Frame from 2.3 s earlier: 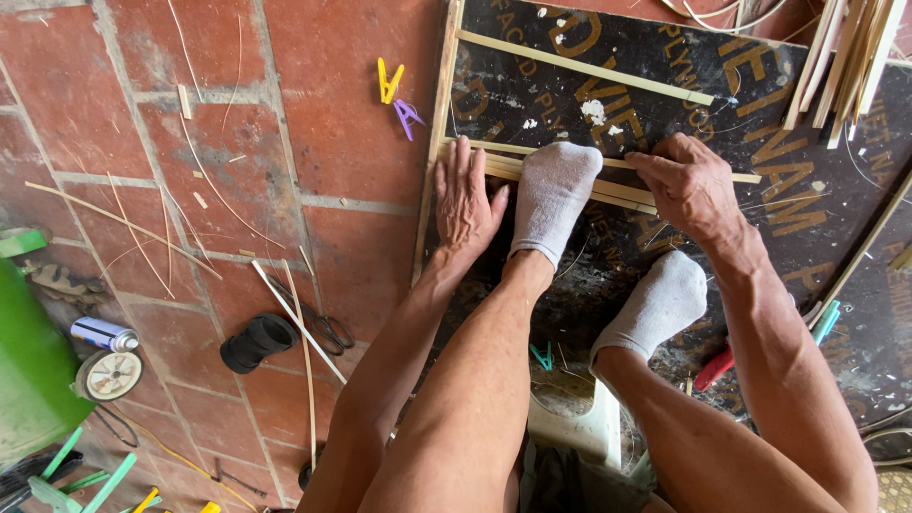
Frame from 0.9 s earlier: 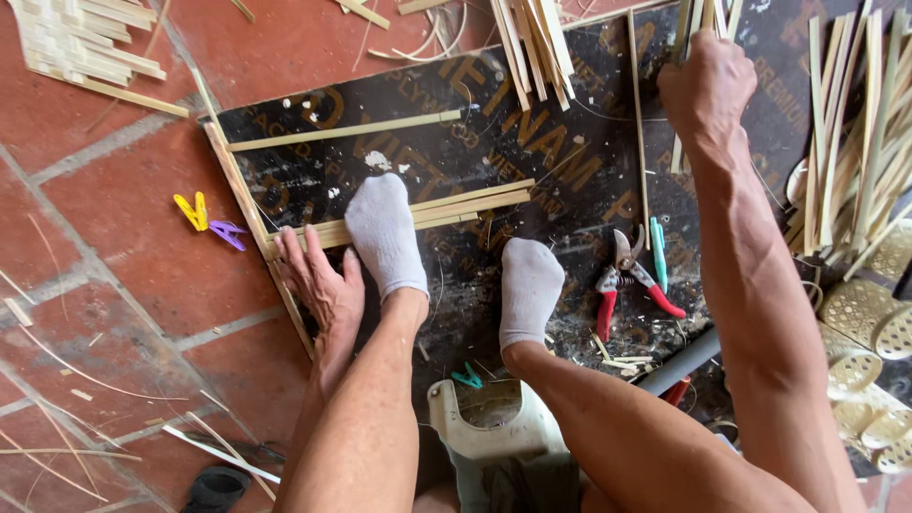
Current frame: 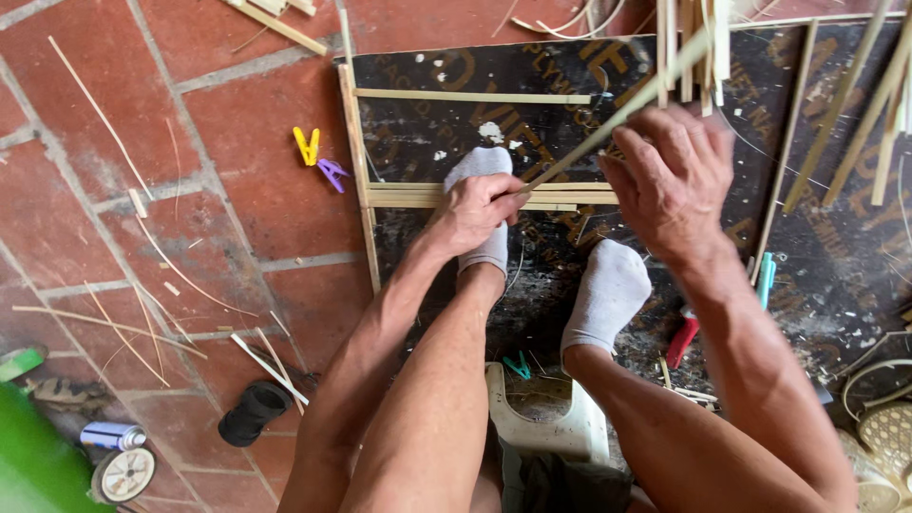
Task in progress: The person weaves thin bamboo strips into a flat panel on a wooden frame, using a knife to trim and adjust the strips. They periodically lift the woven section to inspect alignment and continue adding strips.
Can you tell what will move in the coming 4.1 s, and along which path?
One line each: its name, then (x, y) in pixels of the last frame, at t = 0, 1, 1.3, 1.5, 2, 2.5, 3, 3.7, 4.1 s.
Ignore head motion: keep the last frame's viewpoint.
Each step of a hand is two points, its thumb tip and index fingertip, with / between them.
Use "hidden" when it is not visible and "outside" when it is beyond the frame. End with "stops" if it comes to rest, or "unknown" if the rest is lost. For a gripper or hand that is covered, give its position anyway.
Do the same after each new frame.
thin bamboo strip: (634, 104) (512, 142) (513, 144) (510, 152) (509, 173) stops
thin bamboo strip: hidden hidden hidden hidden hidden hidden (899, 78) (704, 118) (567, 138)
left hand: (521, 199)/(525, 202) (444, 198)/(407, 161) (443, 201)/(405, 167) (441, 203)/(404, 171) (439, 212)/(399, 177) (439, 214)/(400, 180) (431, 215)/(392, 185) (549, 209)/(561, 207) (411, 168)/(390, 143)
right hand: (606, 155)/(616, 148) (534, 135)/(525, 131) (527, 138)/(520, 136) (528, 146)/(519, 146) (531, 172)/(529, 168) (530, 179)/(531, 176) (858, 96)/(870, 83) (664, 155)/(665, 158) (605, 139)/(600, 129)

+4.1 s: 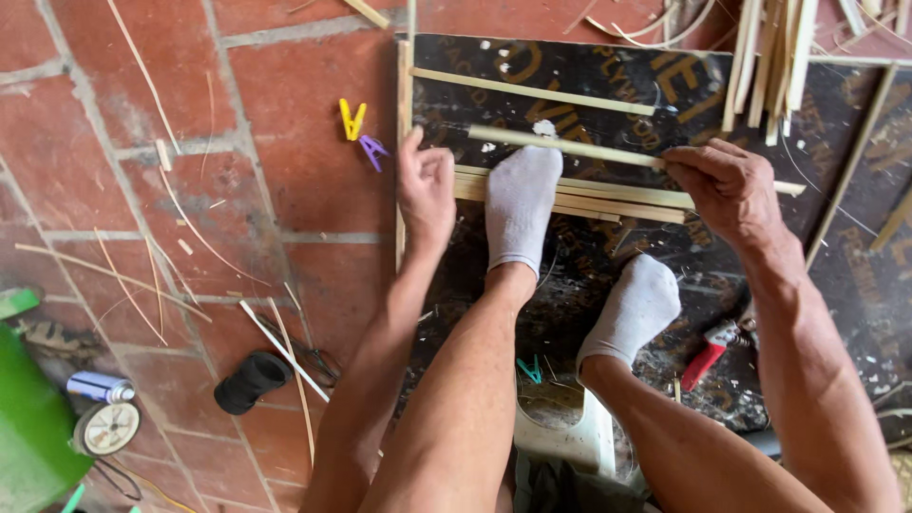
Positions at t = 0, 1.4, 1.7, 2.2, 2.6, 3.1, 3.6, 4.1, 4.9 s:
thin bamboo strip: (634, 158) (563, 159) (559, 179) (564, 188) (571, 183) (571, 183) (571, 183) (571, 183) hidden
thin bamboo strip: hidden hidden hidden hidden outside (809, 137) (612, 147) (573, 134) (561, 167)
left hand: (465, 165)/(447, 137) (478, 198)/(443, 161) (478, 202)/(440, 164) (469, 210)/(438, 173) (464, 205)/(439, 173) (639, 233)/(642, 222) (480, 161)/(459, 124) (486, 184)/(458, 142) (479, 190)/(447, 152)
right hand: (672, 165)/(668, 153) (583, 164)/(579, 154) (600, 183)/(599, 177) (617, 195)/(617, 189) outside (716, 201)/(724, 175) (663, 154)/(656, 144) (597, 135)/(588, 128) (588, 167)/(591, 165)

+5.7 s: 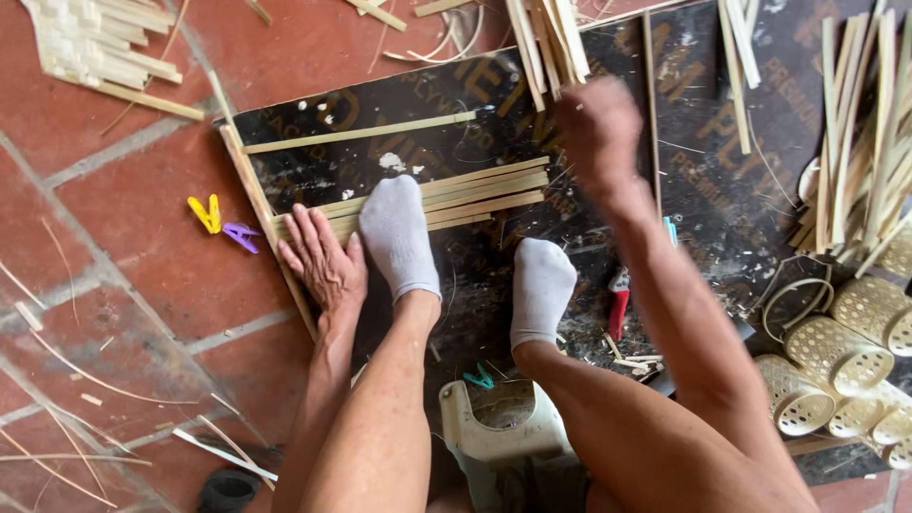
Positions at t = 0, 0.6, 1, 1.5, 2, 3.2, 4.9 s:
thin bamboo strip: (735, 71) (651, 92) (588, 76) (411, 146) (407, 145) (412, 156) (424, 168)
left hand: (357, 237)/(312, 210) (430, 211)/(414, 174) (416, 211)/(414, 201) (357, 202)/(327, 178) (357, 205)/(316, 175) (360, 201)/(313, 175) (356, 225)/(311, 204)
right hand: (562, 94)/(556, 105) (643, 176)/(636, 157) (492, 156)/(495, 154) (456, 130)/(445, 127) (446, 127)/(440, 130) (441, 137)/(435, 141) (769, 26)/(758, 4)

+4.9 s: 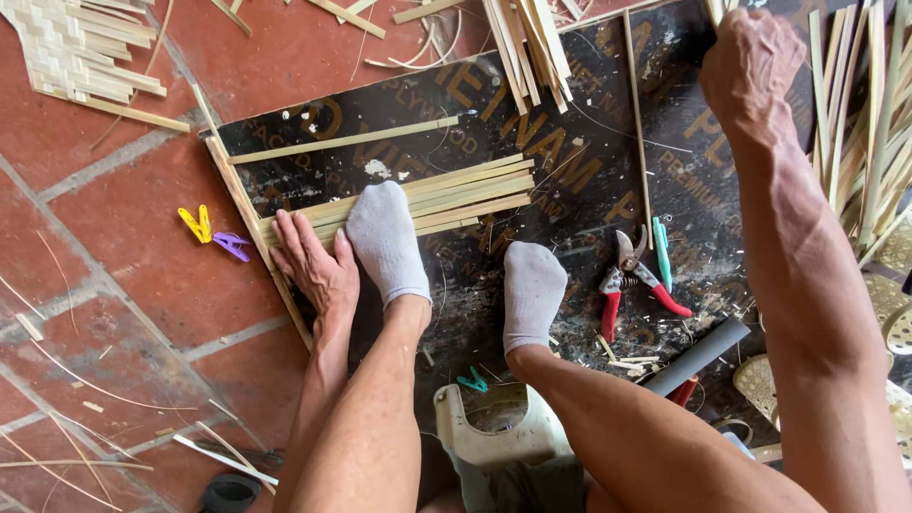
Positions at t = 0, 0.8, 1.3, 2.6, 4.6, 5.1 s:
thin bamboo strip: (727, 17) (562, 93) (424, 141) (394, 153) (417, 156) (417, 156)
left hand: (341, 232)/(294, 212) (438, 213)/(442, 221) (311, 197)/(289, 185) (339, 205)/(289, 176) (348, 216)/(302, 190) (401, 215)/(386, 178)
right hand: (744, 24)/(732, 2) (493, 150)/(505, 137) (441, 138)/(433, 132) (394, 148)/(389, 145) unknown

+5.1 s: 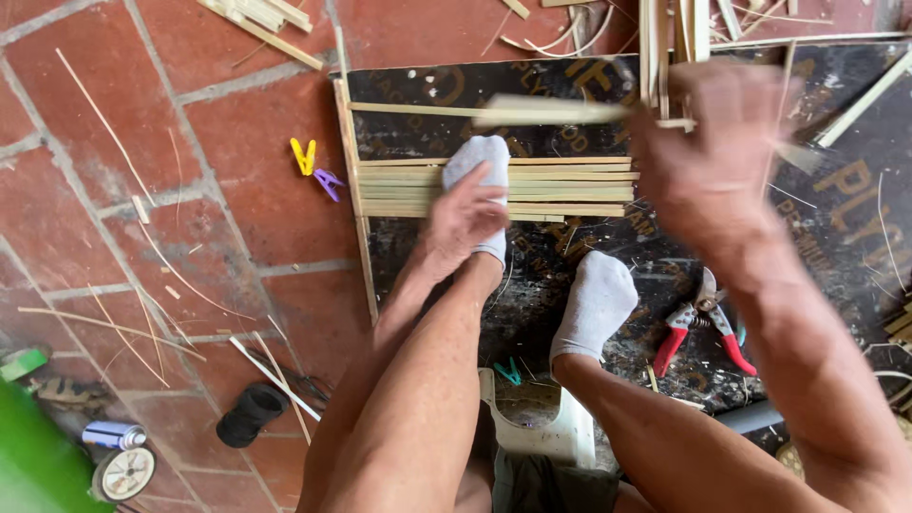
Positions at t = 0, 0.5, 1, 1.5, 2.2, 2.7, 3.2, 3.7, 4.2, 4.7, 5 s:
thin bamboo strip: (620, 114) (501, 137) (495, 119) (498, 131) (508, 153) stops
thin bamboo strip: hidden hidden hidden hidden (865, 107) (865, 107) (754, 102) (657, 97) (598, 95) (584, 106) (575, 155)
left hand: (486, 211)/(479, 171) (414, 148)/(410, 145) (425, 164)/(386, 138) (428, 166)/(387, 137) (429, 180)/(386, 151) (419, 193)/(383, 163) (436, 182)/(415, 151) (556, 204)/(566, 205) (543, 205)/(549, 206) (500, 217)/(502, 218) (425, 234)/(427, 233)
right hand: (657, 115)/(659, 104) (566, 137)/(561, 128) (549, 112)/(544, 110) (546, 116)/(541, 119) (530, 146)/(533, 140) (882, 32)/(868, 47) unknown

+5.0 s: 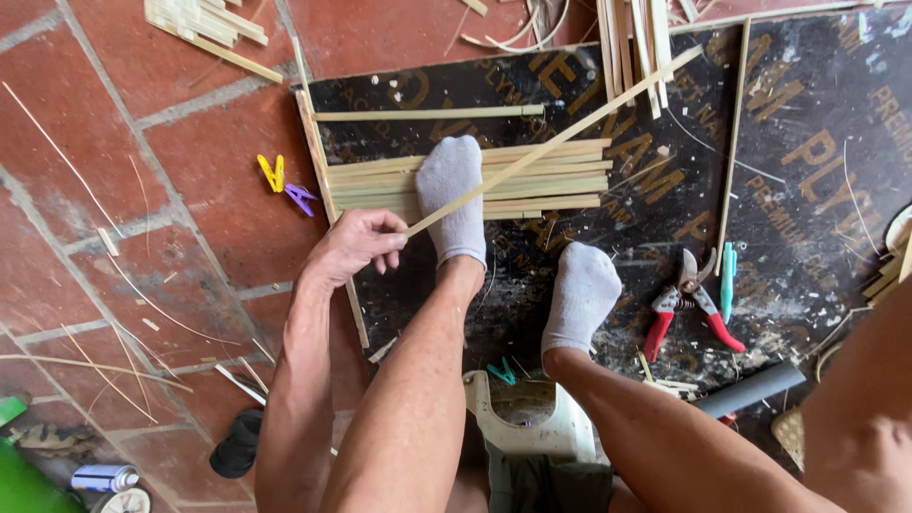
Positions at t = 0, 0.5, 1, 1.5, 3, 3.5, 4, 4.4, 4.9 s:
thin bamboo strip: (549, 145) (521, 131) (495, 110) (489, 112) (483, 131) stops
pale green bamboo strip: (429, 114) (429, 114) (429, 114) (429, 114) (430, 113) (429, 117) (428, 116) (438, 132) (443, 136)
left hand: (405, 238)/(407, 237) (345, 154)/(338, 141) (404, 161)/(371, 132) (407, 164)/(367, 132) (405, 152)/(357, 127) (405, 153)/(358, 128) (406, 157)/(353, 125) (407, 166)/(355, 136) (407, 170)/(359, 142)

